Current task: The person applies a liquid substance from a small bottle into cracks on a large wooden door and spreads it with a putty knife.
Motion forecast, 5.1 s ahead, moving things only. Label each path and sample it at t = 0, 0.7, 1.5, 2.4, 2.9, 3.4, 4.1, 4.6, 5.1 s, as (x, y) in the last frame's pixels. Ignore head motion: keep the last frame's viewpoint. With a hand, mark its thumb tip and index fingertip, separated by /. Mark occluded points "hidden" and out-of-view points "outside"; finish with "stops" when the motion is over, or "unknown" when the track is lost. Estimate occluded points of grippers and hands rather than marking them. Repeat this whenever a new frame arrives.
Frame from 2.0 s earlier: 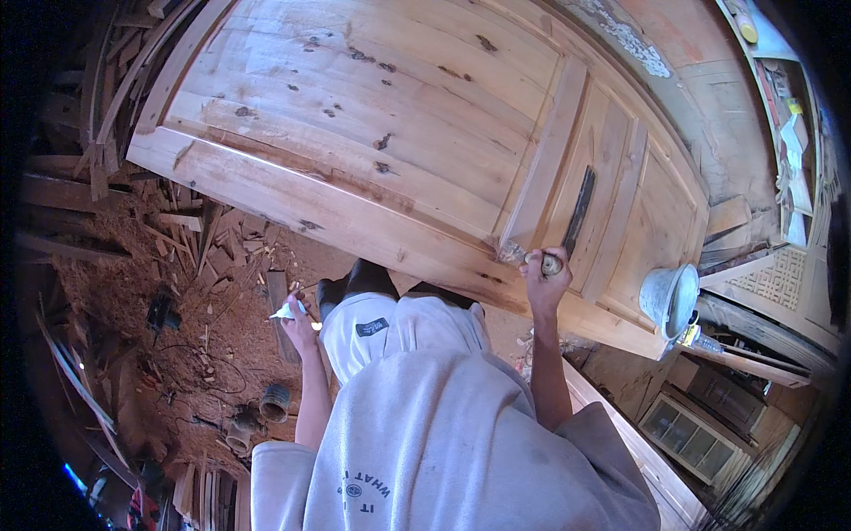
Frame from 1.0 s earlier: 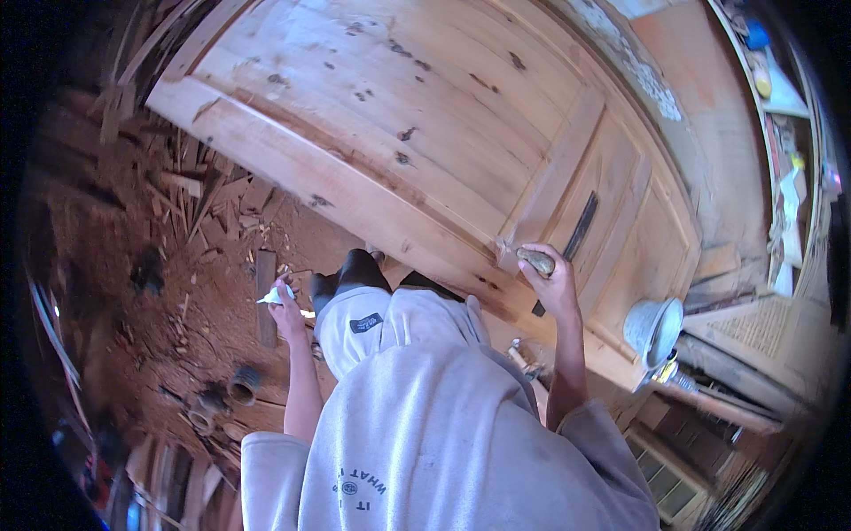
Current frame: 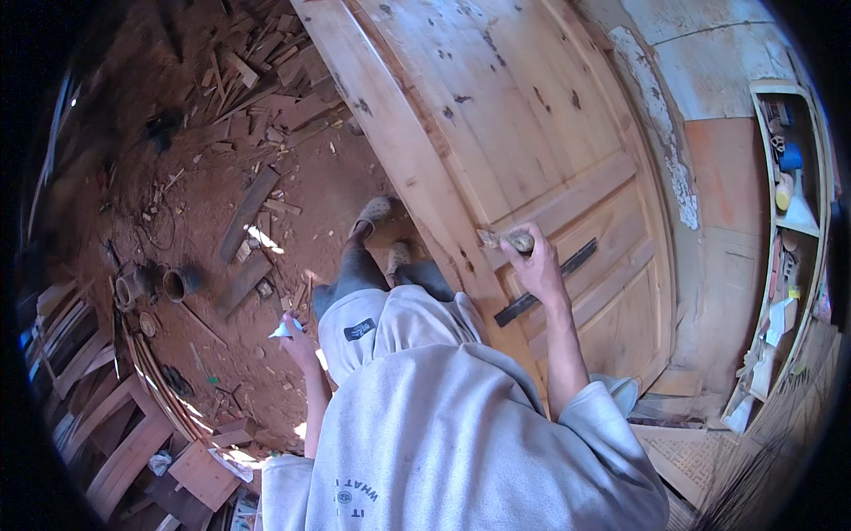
putty knife with wooden handle: (508, 240) (504, 237) (505, 241) (524, 230) (512, 236) (516, 233) (501, 243) (502, 255) (510, 286)
small white glue bottle: (286, 329) (284, 336) (287, 337) (287, 344) (291, 336) (290, 335) (325, 281) (467, 249) (437, 211)
left hand: (286, 316)/(294, 312) (284, 324)/(290, 317) (286, 326)/(294, 318) (286, 331)/(293, 325) (291, 322)/(299, 317) (290, 321)/(298, 316) (348, 276)/(351, 269) (491, 264)/(493, 264) (461, 227)/(454, 233)
right hand: (506, 244)/(516, 235) (500, 238)/(513, 229) (501, 242)/(512, 235) (522, 231)/(528, 224) (512, 239)/(516, 233) (516, 235)/(521, 230) (496, 243)/(501, 244) (486, 252)/(496, 242) (505, 288)/(514, 283)

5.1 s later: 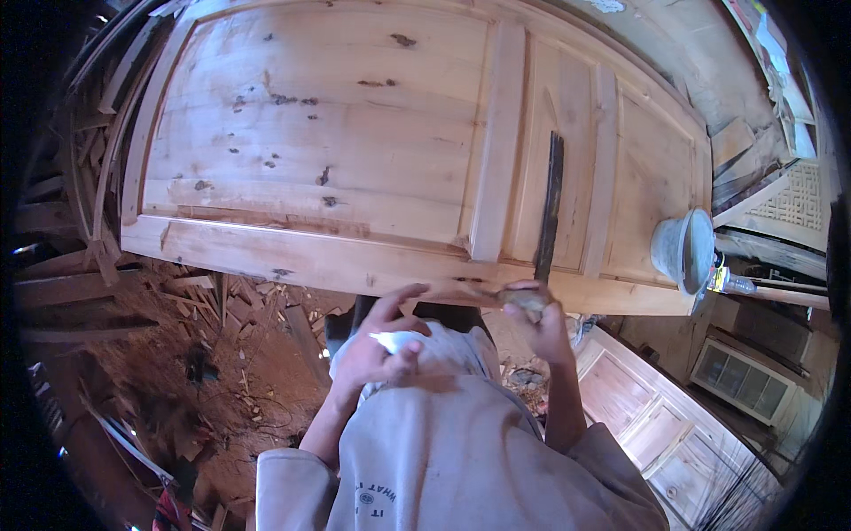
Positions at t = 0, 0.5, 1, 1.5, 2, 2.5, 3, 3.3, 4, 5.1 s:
putty knife with wooden handle: (512, 297) (441, 321) (514, 264) (493, 252) (492, 252) (492, 252) (490, 252) (488, 243) (490, 236) (475, 234)
small white glue bottle: (398, 341) (425, 355) (385, 344) (300, 360) (302, 359) (301, 355) (298, 353) (297, 353) (296, 350) (319, 329)
left hand: (422, 344)/(427, 328) (441, 367)/(445, 344) (409, 350)/(420, 324) (314, 350)/(313, 330) (315, 348)/(316, 325) (313, 344)/(314, 322) (312, 341)/(313, 319) (309, 341)/(310, 318) (309, 338)/(311, 316) (339, 323)/(342, 286)
right hand: (509, 305)/(514, 290) (437, 341)/(445, 314) (514, 268)/(513, 260) (490, 257)/(490, 248) (488, 259)/(489, 248) (487, 259)/(488, 248) (487, 258)/(488, 248) (487, 247)/(488, 240) (488, 242)/(488, 235) (475, 239)/(476, 228)

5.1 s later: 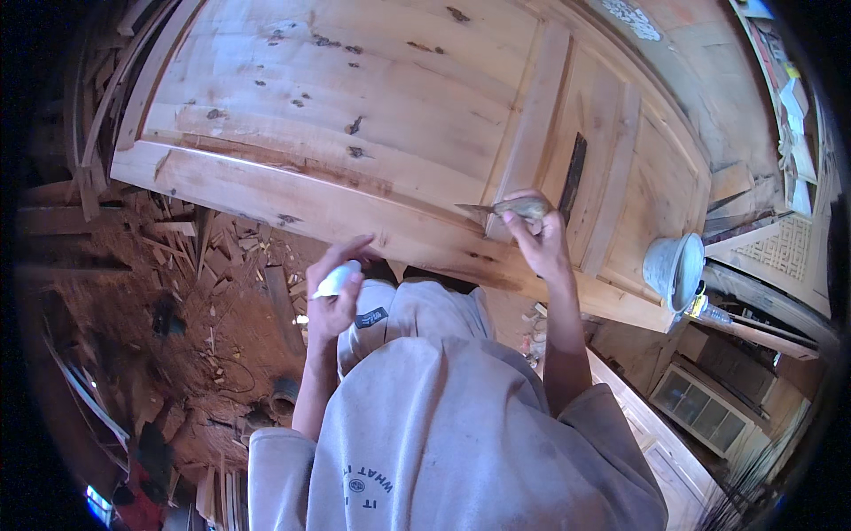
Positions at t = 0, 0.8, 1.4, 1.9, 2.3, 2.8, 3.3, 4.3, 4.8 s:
putty knife with wooden handle: (508, 208) (379, 267) (327, 294) (287, 309) (289, 296) stops
small white glue bottle: (336, 280) (367, 290) (444, 287) (500, 256) (503, 255) (501, 254) (501, 254) (501, 253) (517, 259)
left hand: (362, 276)/(369, 237) (386, 290)/(374, 257) (360, 304)/(329, 277) (300, 314)/(292, 319) (317, 301)/(302, 300) (314, 306)/(300, 303) (314, 307)/(299, 303) (314, 303)/(299, 296) (313, 302)/(291, 292)
right hand: (508, 213)/(509, 204) (400, 295)/(406, 266) (450, 292)/(443, 286) (501, 258)/(502, 258) (503, 258)/(504, 258) (501, 257)/(502, 258) (502, 257)/(503, 260) (504, 257)/(504, 261) (519, 263)/(516, 261)

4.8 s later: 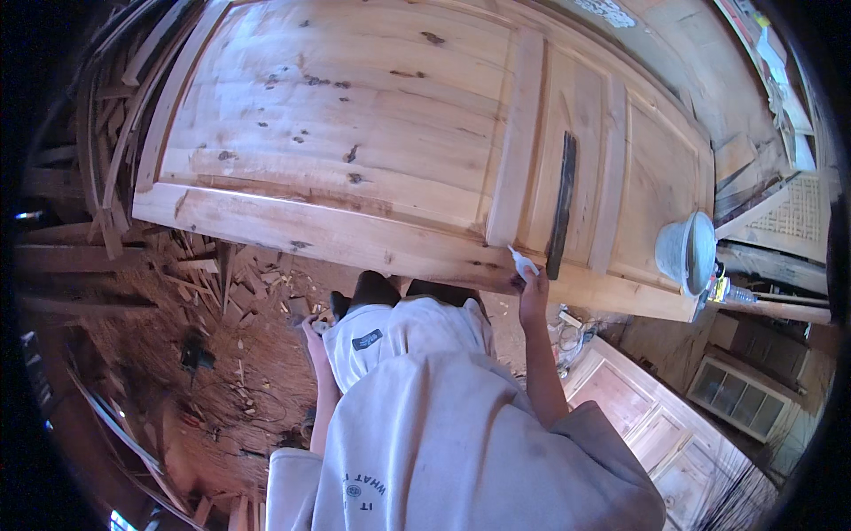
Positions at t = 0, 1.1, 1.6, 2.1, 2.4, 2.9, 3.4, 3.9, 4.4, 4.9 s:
putty knife with wooden handle: (308, 319) (282, 361) (281, 350) (278, 347) (277, 347) (386, 265) (540, 282) (551, 251) (574, 229) (563, 263)
small white glue bottle: (524, 264) (505, 264) (504, 265) (503, 264) (506, 265) (505, 279) (536, 305) (542, 282) (569, 267) (578, 284)
left hand: (333, 323)/(312, 316) (303, 352)/(298, 348) (304, 346)/(300, 342) (301, 343)/(296, 338) (300, 342)/(296, 337) (412, 299)/(411, 276) (553, 307)/(544, 285) (561, 280)/(561, 267) (587, 265)/(584, 246) (599, 284)/(576, 263)
right hand: (526, 268)/(524, 266) (507, 268)/(510, 265) (506, 268)/(510, 267) (505, 269)/(510, 267) (507, 271)/(509, 267) (513, 289)/(505, 278) (551, 319)/(540, 309) (565, 279)/(559, 272) (572, 273)/(557, 259) (589, 282)/(576, 275)

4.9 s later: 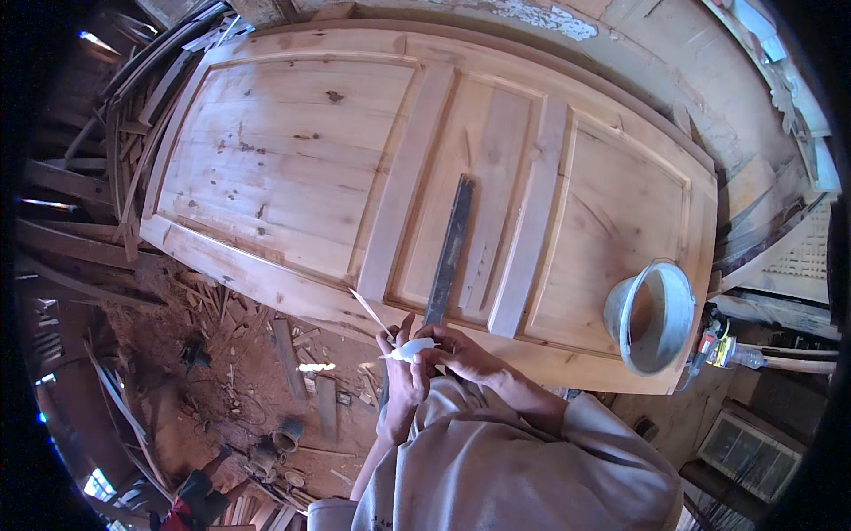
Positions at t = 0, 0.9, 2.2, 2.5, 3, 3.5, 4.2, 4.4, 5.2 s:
putty knife with wooden handle: (382, 325) hidden (390, 431) (391, 431) (388, 426) (387, 420) (391, 418) (381, 412) (389, 415)
small white glue bottle: (412, 349) (514, 158) (514, 156) (515, 158) (514, 160) (516, 163) (522, 155) (534, 175) (514, 375)
left hand: (422, 355)/(417, 327) (454, 425)/(455, 413) (408, 438)/(405, 428) (408, 438)/(406, 428) (405, 432)/(403, 423) (404, 429)/(404, 418) (406, 425)/(405, 414) (399, 418)/(399, 408) (380, 430)/(384, 426)
right hand: (424, 349)/(417, 339) (516, 156)/(518, 155) (515, 155)/(518, 151) (515, 156)/(518, 153) (515, 158)/(517, 156) (516, 160)/(519, 160) (520, 156)/(522, 154) (538, 177)/(530, 176) (523, 378)/(513, 371)

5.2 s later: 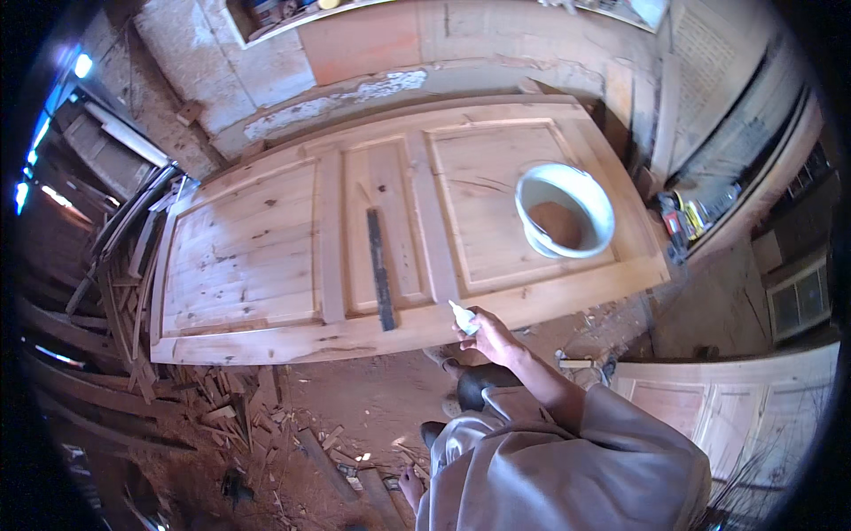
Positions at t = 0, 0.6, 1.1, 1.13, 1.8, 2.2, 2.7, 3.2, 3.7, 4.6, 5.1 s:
putty knife with wooden handle: (406, 443) (416, 447) (449, 408) (454, 398) (562, 297) (560, 289) stops
small white glue bottle: (464, 319) (558, 343) (594, 295) (599, 291) (615, 276) stops
left hand: (411, 468)/(415, 465) (422, 446)/(433, 446) (455, 402)/(466, 402) (461, 392)/(472, 391) (573, 316)/(560, 306) (566, 306)/(554, 288) (570, 302)/(557, 291) stops
right hand: (473, 316)/(462, 316) (564, 344)/(554, 345) (599, 289)/(588, 293) (602, 286)/(592, 291) (617, 269)/(610, 277) stops

